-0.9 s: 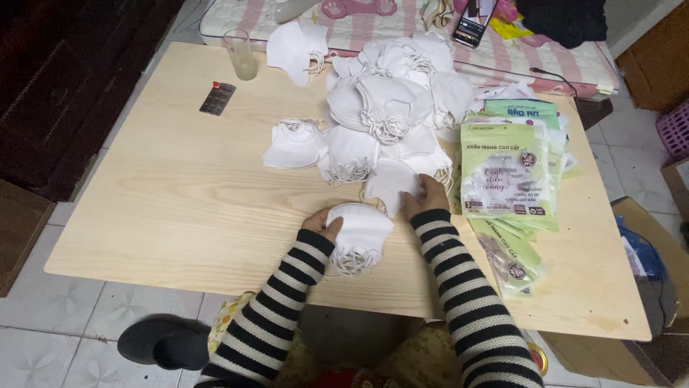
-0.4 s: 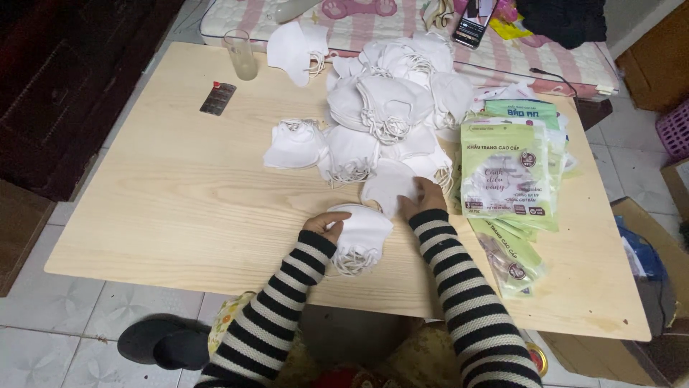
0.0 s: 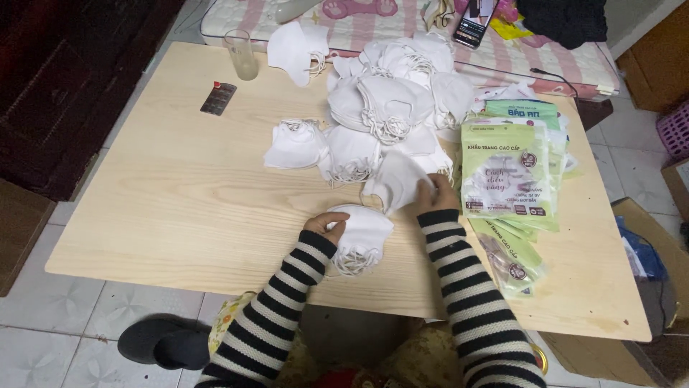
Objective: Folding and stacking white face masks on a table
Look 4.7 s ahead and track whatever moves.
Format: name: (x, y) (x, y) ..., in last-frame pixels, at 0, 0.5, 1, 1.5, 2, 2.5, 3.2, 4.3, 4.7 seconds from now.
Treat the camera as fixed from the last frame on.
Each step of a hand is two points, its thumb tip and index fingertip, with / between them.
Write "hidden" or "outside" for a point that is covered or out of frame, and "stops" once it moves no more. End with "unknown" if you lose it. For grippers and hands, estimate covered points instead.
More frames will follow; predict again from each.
white face mask: (397, 180) (365, 221) hidden hidden hidden hidden hidden hidden hidden
white face mask: hidden (394, 181) (390, 183) (385, 185) (386, 187) (401, 188) (368, 221) (358, 224) (343, 205)
left hand: (342, 217)/(347, 210) (334, 200)/(337, 216) (342, 214)/(345, 212) (345, 219)/(350, 214) (348, 219)/(351, 213) (341, 208)/(347, 204) (337, 202)/(345, 206) (343, 208)/(344, 207) (319, 200)/(321, 194)
right hand: (422, 181)/(425, 178) (385, 213)/(385, 211) (400, 192)/(410, 176) (395, 197)/(400, 188) (402, 189)/(407, 185) (425, 176)/(432, 167) (385, 204)/(388, 197) (375, 202)/(377, 196) (357, 235)/(371, 195)

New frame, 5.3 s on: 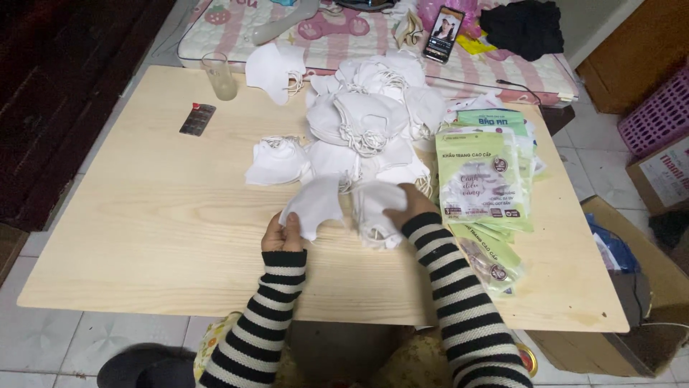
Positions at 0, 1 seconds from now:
white face mask: (314, 205) (333, 226)
left hand: (290, 215)/(293, 208) (314, 222)/(319, 222)
right hand: (383, 213)/(396, 187) (396, 193)/(400, 187)

